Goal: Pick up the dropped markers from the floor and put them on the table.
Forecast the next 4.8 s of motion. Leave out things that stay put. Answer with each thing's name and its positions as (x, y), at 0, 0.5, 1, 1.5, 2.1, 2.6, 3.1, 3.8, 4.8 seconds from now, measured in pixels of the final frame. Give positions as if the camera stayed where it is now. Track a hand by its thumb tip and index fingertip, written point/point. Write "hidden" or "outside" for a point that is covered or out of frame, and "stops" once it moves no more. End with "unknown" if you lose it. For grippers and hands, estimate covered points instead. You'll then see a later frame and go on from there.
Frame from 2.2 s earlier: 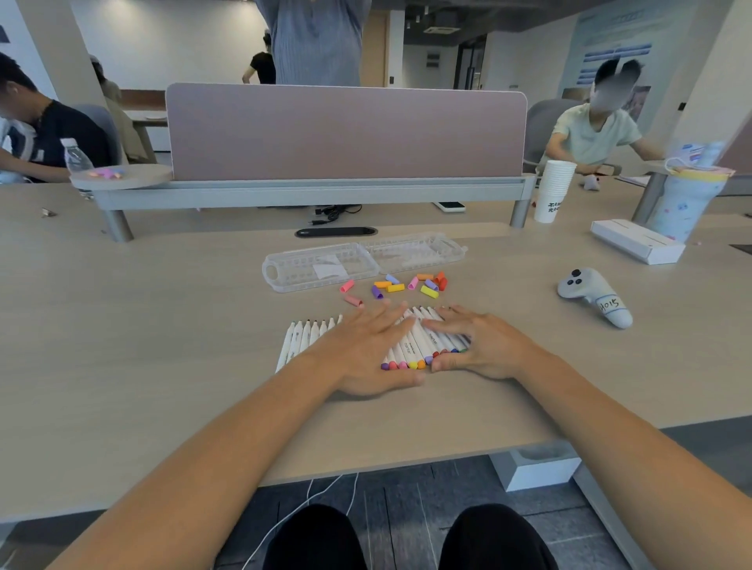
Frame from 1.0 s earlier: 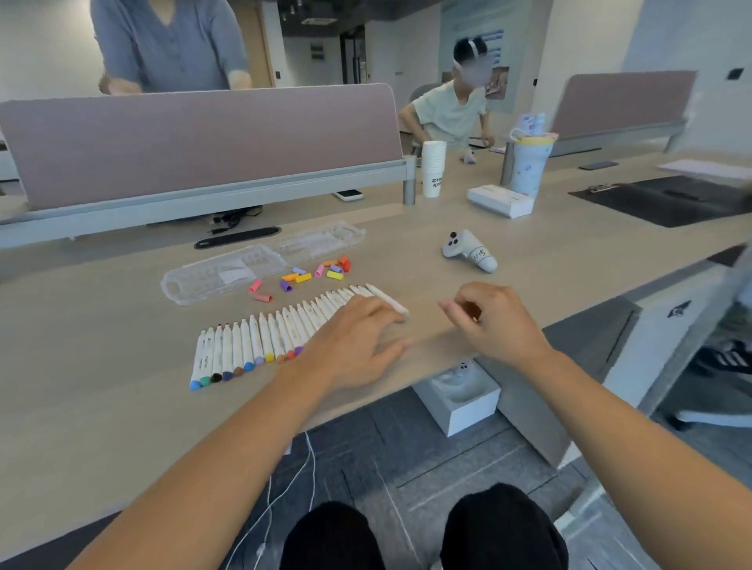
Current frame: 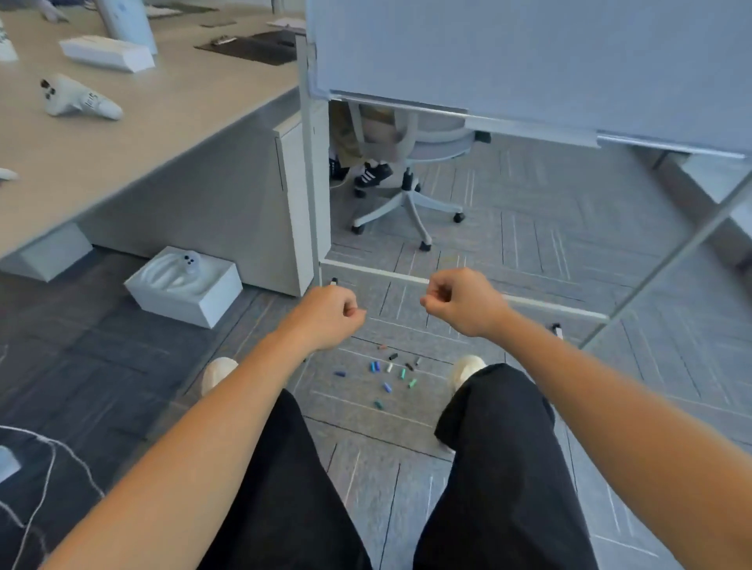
white marker cap: (389, 367) (389, 367) (389, 367) hidden hidden hidden hidden (417, 369) hidden
left hand: (358, 311)/(342, 324) (369, 333)/(365, 339) (353, 341)/(354, 334) (333, 363)/(340, 357) (349, 372)/(350, 367) (373, 364)/(366, 368) (374, 367)/(369, 371) (382, 360)/(376, 366) (405, 380)/(396, 384)
right hand: (424, 299)/(438, 309) (429, 335)/(437, 341) (401, 350)/(403, 354) (384, 378)/(386, 375) (386, 371)/(387, 372) (389, 365)/(393, 368) (417, 370)/(412, 365) (414, 365)/(412, 364) (407, 361)/(412, 364)

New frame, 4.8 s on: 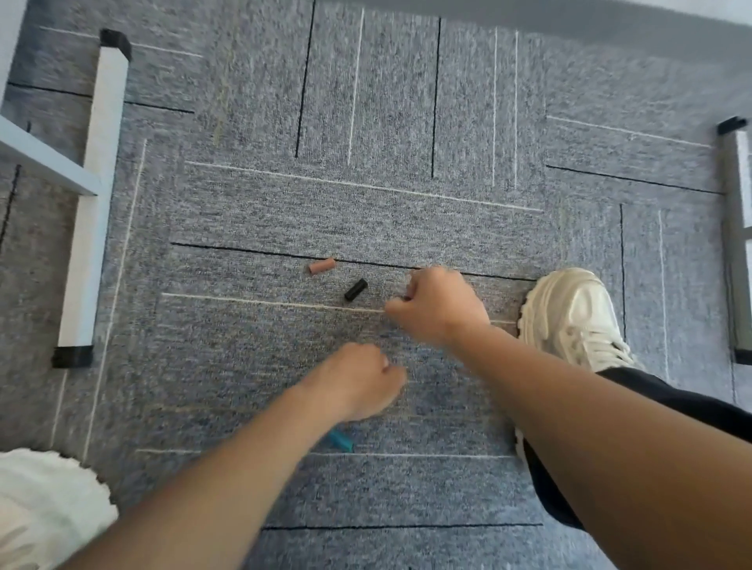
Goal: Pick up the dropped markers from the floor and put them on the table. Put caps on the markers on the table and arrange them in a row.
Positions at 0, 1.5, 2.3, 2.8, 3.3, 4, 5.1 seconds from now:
black marker cap: (355, 289) hidden (358, 358) hidden hidden hidden hidden
left hand: (399, 364)/(378, 392) (322, 250)/(322, 235) (202, 252)/(192, 224) unknown
right hand: (396, 301)/(412, 313) (337, 272)/(358, 299) (346, 330)/(334, 337) unknown

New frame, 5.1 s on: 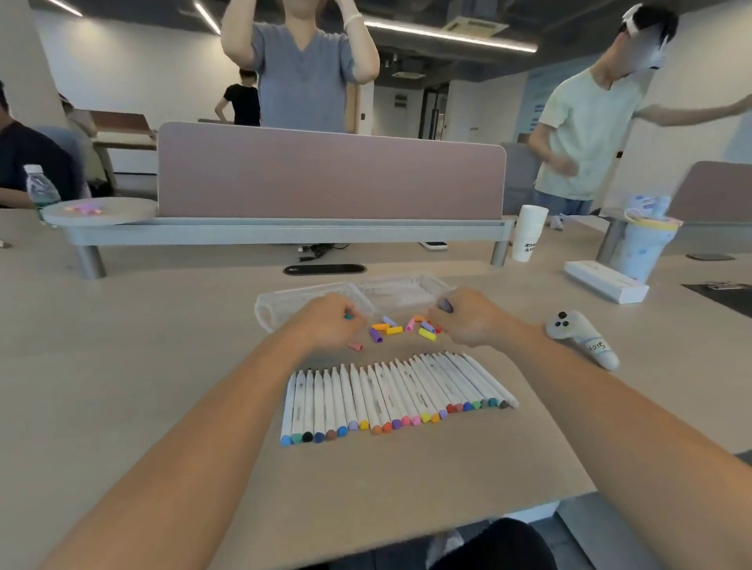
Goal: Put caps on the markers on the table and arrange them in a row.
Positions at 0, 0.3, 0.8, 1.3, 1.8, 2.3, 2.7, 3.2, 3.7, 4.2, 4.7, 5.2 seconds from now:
white marker with white end: (491, 380) (491, 380) (491, 380) (491, 380) (492, 381) (445, 327) (370, 323) (373, 324) (395, 344) (401, 343) (376, 338) (369, 329)
white marker with brown end: (483, 381) (483, 381) (483, 381) (483, 381) (483, 381) (483, 381) (483, 381) (483, 381) (483, 381) (483, 381) (483, 381) (486, 361)
white marker cap: hidden hidden (399, 328) (399, 328) (399, 328) (399, 328) (399, 328) (420, 313) (424, 338) (420, 336) (390, 332) (380, 314)
left hand: (364, 319)/(355, 334) (402, 323)/(394, 322) (363, 330)/(362, 314) (332, 334)/(336, 327) (318, 332)/(322, 326) (358, 311)/(365, 317) (379, 330)/(380, 323) (368, 331)/(374, 335) (394, 346)/(397, 343) (405, 347)/(400, 359) (366, 345)/(364, 351) (373, 334)/(370, 349)
right hand: (432, 309)/(456, 315) (415, 320)/(422, 323) (412, 316)/(404, 317) (449, 331)/(445, 329) (473, 366)/(476, 356) (433, 312)/(442, 316) (394, 303)/(396, 316) (422, 314)/(423, 316) (426, 337)/(420, 335) (442, 318)/(446, 328) (460, 349)/(474, 355) (469, 353)/(478, 350)

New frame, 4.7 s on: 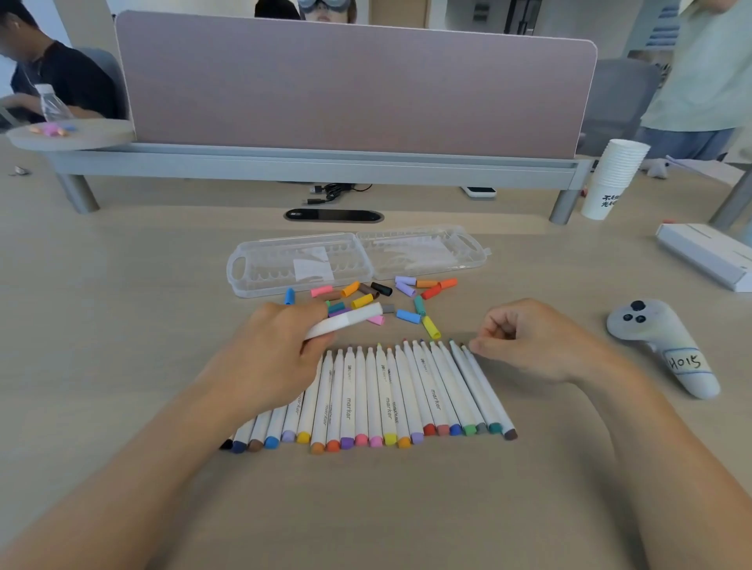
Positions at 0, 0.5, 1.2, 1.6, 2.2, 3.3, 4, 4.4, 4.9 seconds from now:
white marker with white end: (338, 321) (326, 308) (291, 319) (274, 318) (289, 315) (283, 314) (335, 309) (347, 300) (299, 327)
white marker with brown end: (489, 391) (498, 368) (303, 308) (285, 306) (304, 298) (290, 304) (342, 330) (358, 309) (309, 333)
white marker cap: (369, 310) (353, 286) (291, 266) (269, 270) (276, 262) (282, 260) (353, 278) (365, 267) (305, 269)
dark brown marker cap: (367, 289) hidden hidden hidden hidden hidden (379, 286) (377, 287) (316, 274)
left hand: (329, 326)/(326, 334) (337, 313)/(332, 334) (314, 297)/(332, 303) (293, 295)/(312, 301) (306, 294)/(329, 289) (302, 288)/(322, 284) (359, 311)/(381, 321) (370, 305)/(384, 322) (334, 299)/(337, 321)
right hand: (466, 343)/(485, 354) (479, 349)/(493, 346) (346, 262)/(360, 281) (330, 286)/(337, 293) (353, 331)/(369, 332) (363, 288)/(365, 289) (386, 274)/(390, 270) (386, 270)/(385, 279) (470, 376)/(485, 370)

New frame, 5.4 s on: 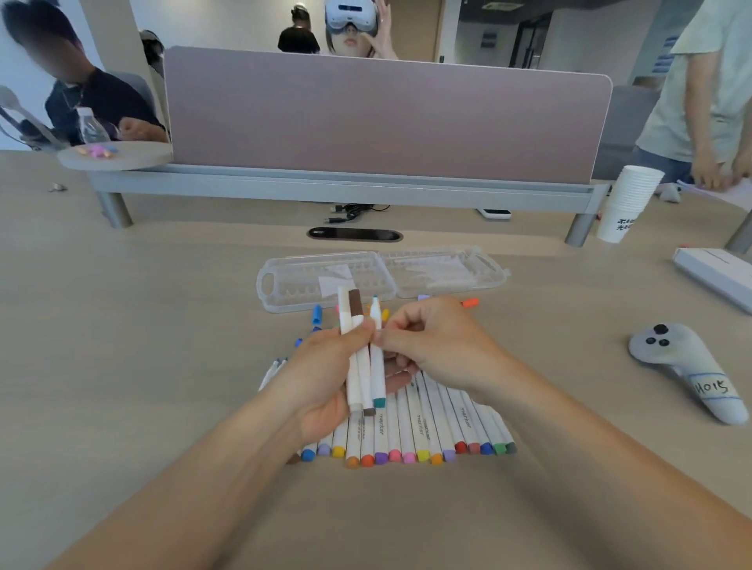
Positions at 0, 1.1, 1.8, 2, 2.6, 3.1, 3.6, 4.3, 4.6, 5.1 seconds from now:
white marker with white end: (350, 355) (319, 325) (336, 300) (347, 291) (483, 315) (565, 300) (505, 311) (486, 311) (491, 306) (520, 304)
white marker with brown end: (362, 355) (327, 328) (348, 303) (358, 294) (498, 321) (572, 293) (510, 302) (495, 298) (497, 296) (515, 297)
white marker with teal end: (377, 354) (336, 334) (346, 345) (358, 331) (515, 306) (586, 286) (513, 294) (497, 291) (497, 289) (512, 291)
white marker cap: (343, 300) (329, 272) (343, 271) (354, 258) (451, 254) (520, 282) (482, 312) (480, 310) (478, 308) (492, 305)
dark brown marker cap: (355, 302) (340, 278) (355, 278) (365, 267) (462, 272) (527, 275) (482, 305) (476, 299) (478, 299) (483, 298)
teal marker cap: hidden (386, 261) (370, 290) (381, 274) (470, 252) (533, 269) (480, 296) stops
left hand: (376, 324)/(400, 334) (351, 303)/(372, 308) (363, 306)/(380, 314) (374, 296)/(394, 304) (502, 275)/(527, 266) (498, 279)/(510, 284) (476, 301)/(469, 307) (473, 292)/(475, 290) (467, 286)/(461, 282) (427, 365)/(431, 355)
right hand: (373, 334)/(378, 348) (389, 262)/(381, 245) (372, 272)/(374, 275) (387, 260)/(382, 259) (529, 348)/(533, 339) (599, 298)/(603, 292) (538, 290)/(527, 291) (523, 287)/(514, 288) (519, 278)/(511, 283) (502, 395)/(522, 409)

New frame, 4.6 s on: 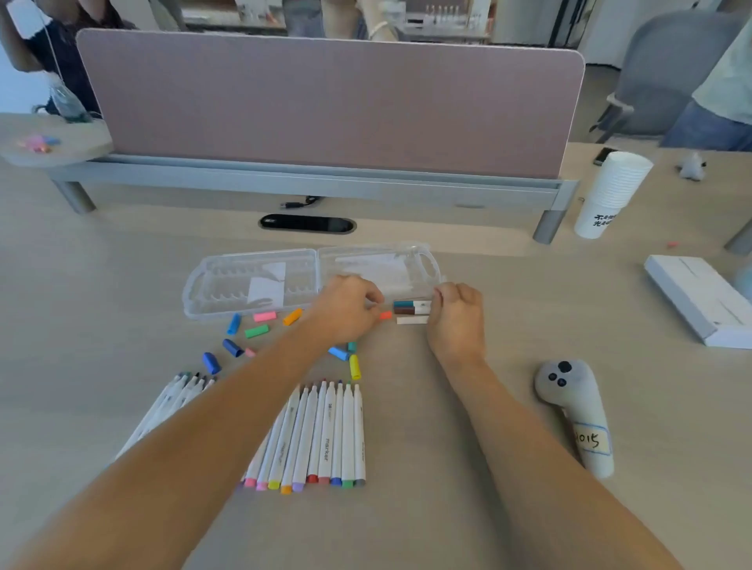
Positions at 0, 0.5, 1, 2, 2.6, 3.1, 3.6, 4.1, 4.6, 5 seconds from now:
white marker with white end: (414, 320) (438, 322) (438, 322) (438, 322) (438, 322) (438, 322) (438, 322) (446, 320) (446, 322) (454, 324)
white marker with brown end: (419, 310) (438, 313) (438, 313) (438, 313) (438, 313) (438, 313) (438, 313) (449, 312) stops
white marker with teal end: (419, 303) (436, 306) (436, 306) (436, 306) (436, 306) (436, 306) (436, 306) (443, 306) (432, 305) (446, 305)
white marker with gray end: (358, 434) (358, 434) (365, 385) (395, 356) (365, 399) (371, 401) (361, 370) (317, 341) (321, 351) (324, 355)
gray marker cap: hidden hidden hidden hidden (335, 340) (345, 351) (315, 332) (287, 315) (294, 317) (298, 322)
left hand: (379, 305)/(379, 297) (298, 399)/(310, 386) (270, 337)/(280, 329) (323, 316)/(337, 311) (320, 333)/(334, 326) (334, 339)/(342, 336) (347, 354)/(351, 336) (275, 304)/(282, 292) (285, 306)/(290, 294) (289, 313)/(294, 297)
right hand: (442, 294)/(438, 297) (367, 433)/(375, 451) (360, 378)/(369, 394) (395, 351)/(387, 363) (348, 380)/(353, 412) (350, 375)/(357, 408) (331, 368)/(332, 380) (380, 329)/(386, 322) (393, 329)/(411, 318) (383, 323)/(372, 311)

